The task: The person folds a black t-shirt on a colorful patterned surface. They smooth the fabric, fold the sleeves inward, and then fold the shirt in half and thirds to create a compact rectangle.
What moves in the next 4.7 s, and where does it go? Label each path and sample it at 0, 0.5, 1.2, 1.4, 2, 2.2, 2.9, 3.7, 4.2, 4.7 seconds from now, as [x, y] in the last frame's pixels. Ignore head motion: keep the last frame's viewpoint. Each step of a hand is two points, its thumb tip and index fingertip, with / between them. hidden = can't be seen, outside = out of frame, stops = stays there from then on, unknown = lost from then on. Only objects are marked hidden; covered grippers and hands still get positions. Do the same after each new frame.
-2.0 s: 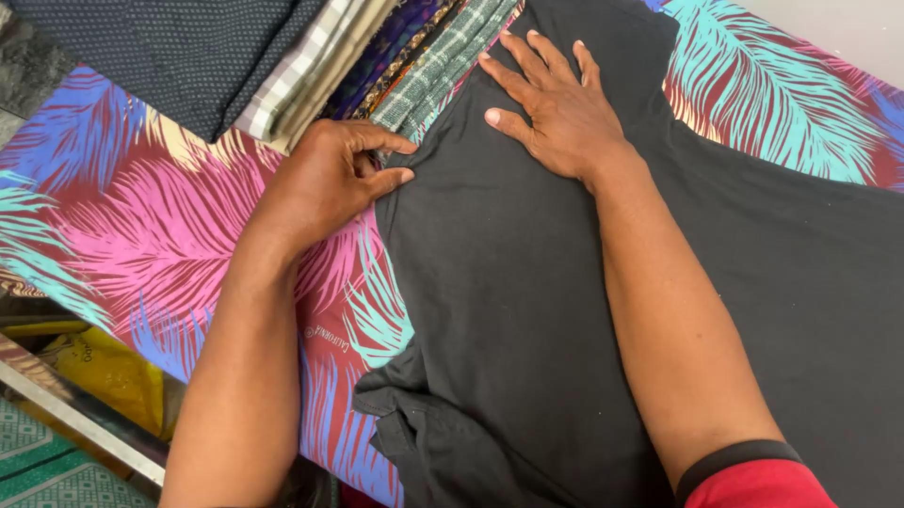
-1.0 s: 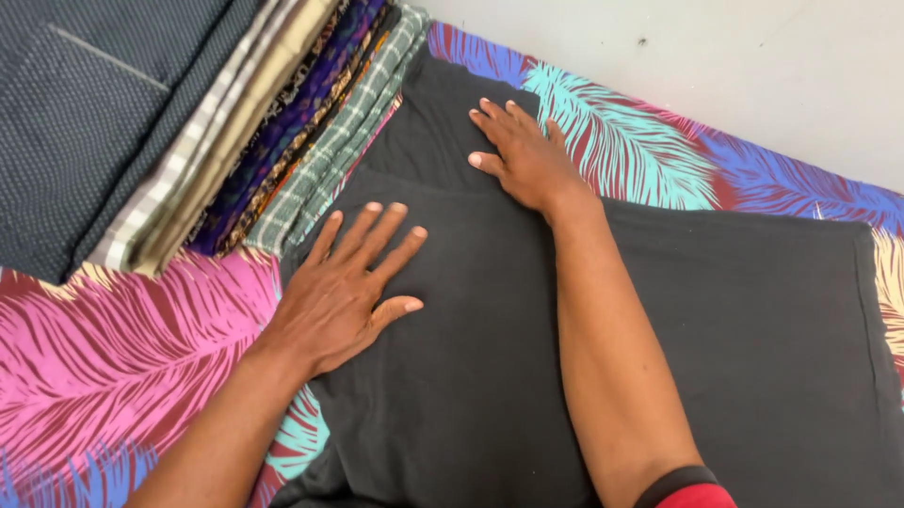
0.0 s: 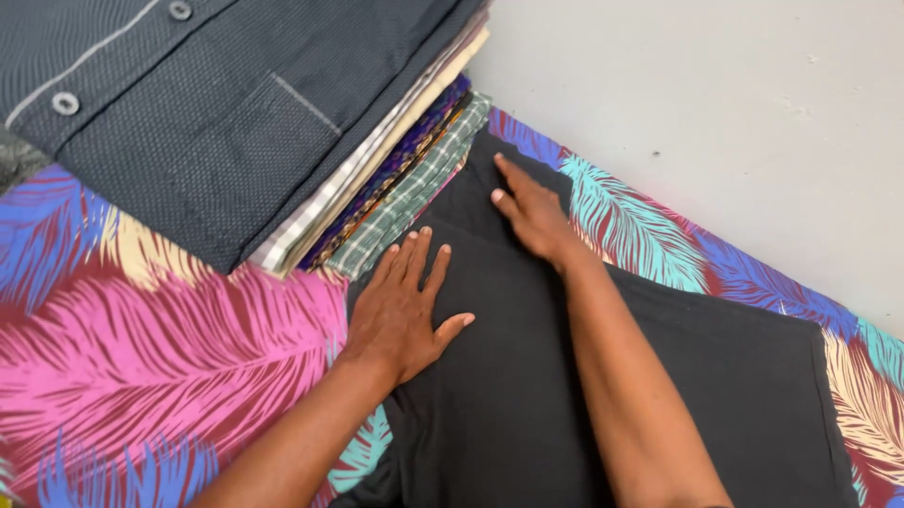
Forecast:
black t-shirt: [572, 452] [561, 447] [568, 417] [571, 418] [633, 463] outside outside outside [611, 507] [610, 502]
left hand: [474, 316]/[446, 247] [473, 310]/[444, 244] [464, 310]/[445, 243] [467, 311]/[446, 243] [491, 394]/[494, 364] [453, 496]/[425, 448] [365, 507]/[316, 500] [336, 464]/[304, 443] [286, 456]/[277, 416] [270, 408]/[245, 425]
right hand: [495, 195]/[498, 157] [479, 173]/[487, 146] [759, 331]/[765, 309] [773, 336]/[782, 309] outside/[604, 445] outside outside [386, 353]/[345, 337] [358, 358]/[347, 342] [369, 328]/[361, 289]

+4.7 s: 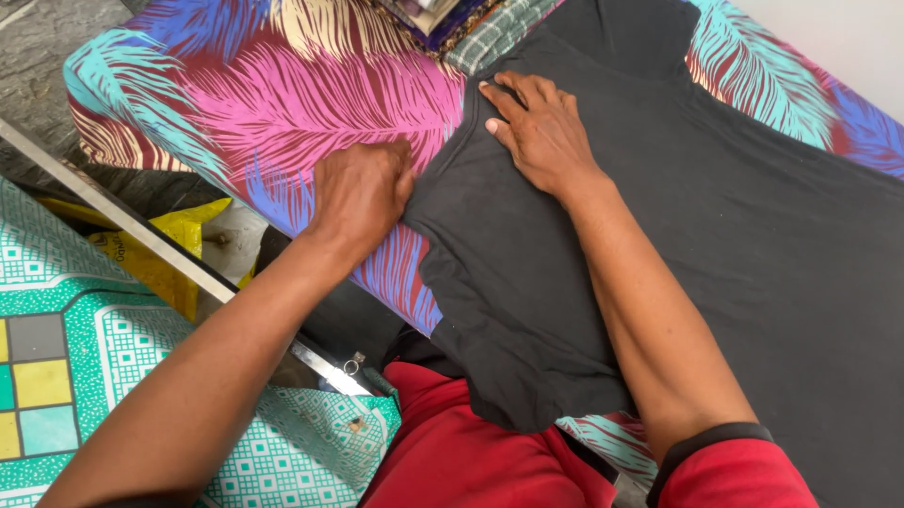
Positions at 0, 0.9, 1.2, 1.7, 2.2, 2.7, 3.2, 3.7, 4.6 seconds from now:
black t-shirt: [692, 282] [694, 255] [691, 249] [686, 252] [693, 253] [705, 258] [702, 260] [698, 268] [696, 273]
left hand: [405, 173]/[388, 180] [652, 303]/[657, 228] [642, 307]/[655, 231] [634, 309]/[644, 229] [588, 272]/[596, 194] [645, 348]/[672, 266] [655, 394]/[693, 304] [649, 383]/[681, 315] [539, 326]/[531, 300]
right hand: [489, 123]/[485, 87] [682, 285]/[708, 238] [772, 327]/[806, 288] [802, 347]/[835, 315] [888, 418]/[899, 374] [772, 390]/[842, 342] [689, 369]/[736, 318] [689, 374]/[735, 323] [529, 496]/[528, 482]

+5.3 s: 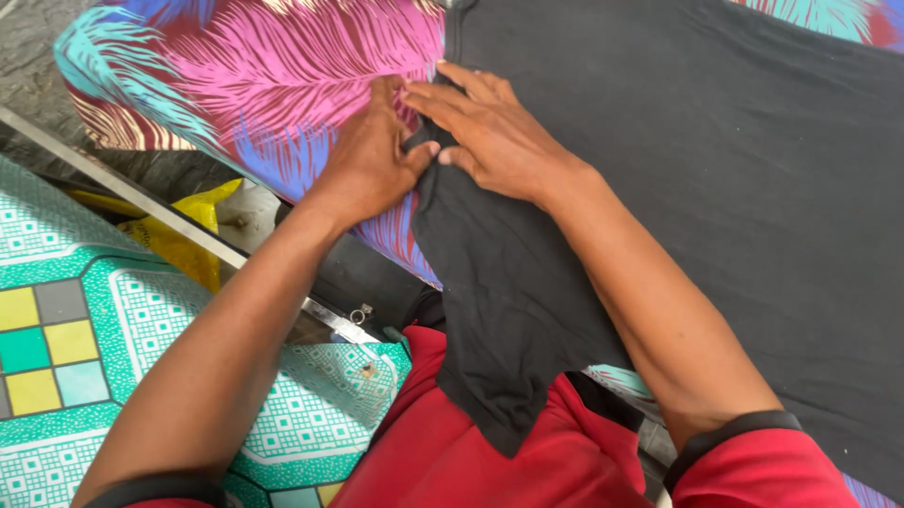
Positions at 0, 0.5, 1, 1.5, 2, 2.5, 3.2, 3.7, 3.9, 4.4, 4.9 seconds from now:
black t-shirt: [706, 183] [707, 191] [702, 192] [698, 191] [697, 188] [696, 184] [713, 185] [741, 190] [735, 185] [742, 186] [730, 195]
left hand: [435, 148]/[410, 91] [444, 166]/[439, 112] [428, 179]/[398, 129] [400, 151]/[380, 150] [493, 155]/[481, 83] [534, 252]/[538, 150] [672, 294]/[714, 220] [818, 388]/[857, 338] [810, 387]/[855, 339] [812, 388]/[860, 342] [805, 387]/[863, 341]
right hand: [441, 158]/[407, 98] [464, 123]/[458, 121] [419, 138]/[451, 136] [431, 152]/[424, 137] [482, 173]/[456, 137] [719, 275]/[741, 214] [713, 345]/[756, 282] outside/[894, 410] outside outside/[889, 421] outside

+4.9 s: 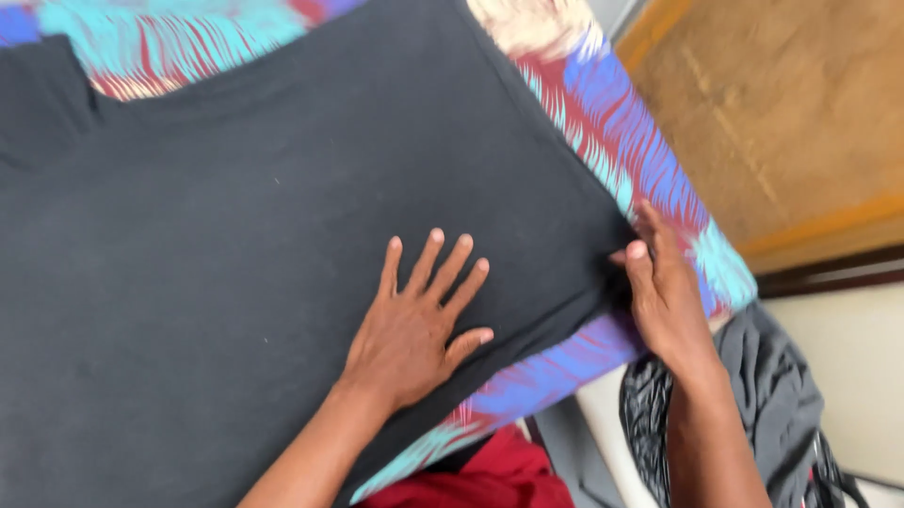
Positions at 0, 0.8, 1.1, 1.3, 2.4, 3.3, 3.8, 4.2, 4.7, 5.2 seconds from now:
black t-shirt: [290, 268] [265, 271] [289, 267] [298, 264] [285, 273] [263, 289] [279, 266] [280, 257] [266, 256] [277, 257]
left hand: [490, 334]/[487, 262] [214, 217]/[158, 166] [212, 223]/[152, 162] [206, 218]/[146, 159] [17, 210]/outside [122, 217]/[89, 169] [125, 219]/[94, 170] [119, 214]/[93, 167] [121, 209]/[93, 163] [355, 284]/[343, 208]
right hand: [635, 244]/[641, 203] [315, 310]/[274, 255] [341, 101]/[330, 70] [339, 56]/[328, 5] [270, 109]/[268, 65] [238, 379]/[165, 334] [349, 273]/[293, 207] [503, 192]/[547, 138] [448, 359]/[425, 288] [557, 315]/[509, 256]

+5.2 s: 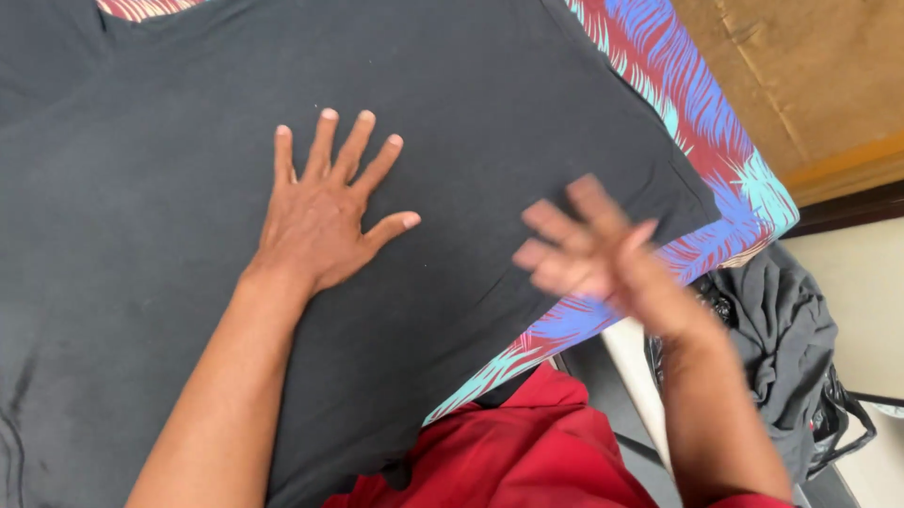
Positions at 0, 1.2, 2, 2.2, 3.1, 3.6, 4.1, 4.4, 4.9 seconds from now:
black t-shirt: [332, 190] [326, 201] [331, 201] [317, 206] [313, 198] [307, 200] [313, 198] [300, 219] [282, 244]
left hand: [414, 217]/[396, 138] [281, 156]/[231, 98] [279, 159]/[229, 104] [279, 161]/[228, 107] [276, 156]/[226, 103] [274, 159]/[222, 97] [305, 201]/[255, 133] [306, 352]/[283, 278] [270, 434]/[276, 363]
right hand: [646, 230]/[574, 182] [541, 30]/[544, 8] [423, 24]/outside [372, 213]/[322, 143] [414, 272]/[384, 184] [389, 350]/[376, 246] [403, 360]/[381, 271] [382, 448]/[326, 378] [383, 434]/[287, 493]

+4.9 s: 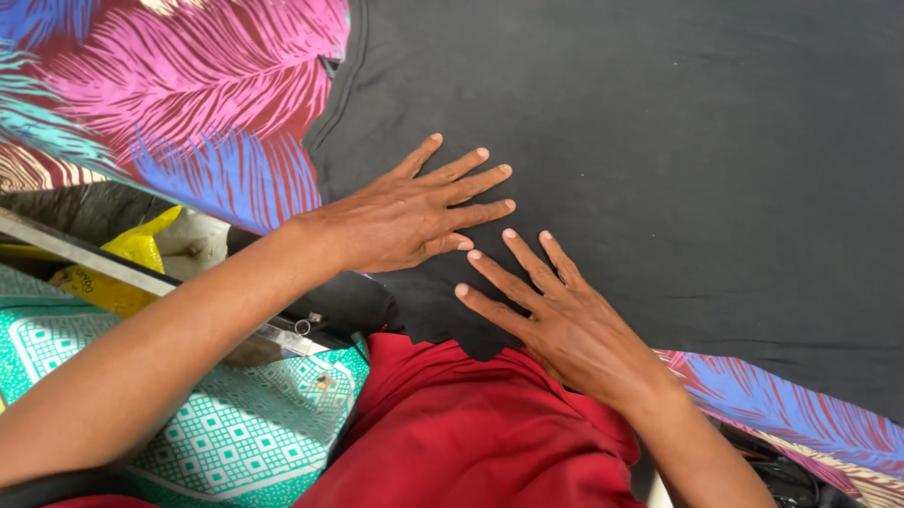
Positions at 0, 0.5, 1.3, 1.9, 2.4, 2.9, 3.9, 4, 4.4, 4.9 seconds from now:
black t-shirt: [621, 127] [588, 118] [594, 112] [609, 111] [612, 105] [607, 94] [629, 106] [633, 105] [633, 119] [633, 123]
left hand: [469, 246]/[512, 207] [464, 242]/[493, 216] [460, 230]/[492, 213] [425, 280]/[446, 215] [424, 245]/[478, 207] [426, 227]/[438, 229] [414, 193]/[392, 207] [405, 182]/[379, 207] [359, 169]/[361, 154] [363, 166]/[386, 165]
right hand: [527, 321]/[458, 289] [522, 289]/[481, 267] [470, 386]/[445, 385] [606, 168]/[603, 161] [514, 197]/[453, 165] [485, 288]/[504, 282] [550, 325]/[568, 216] [603, 271]/[603, 229] [638, 298]/[648, 258] [703, 346]/[706, 311]

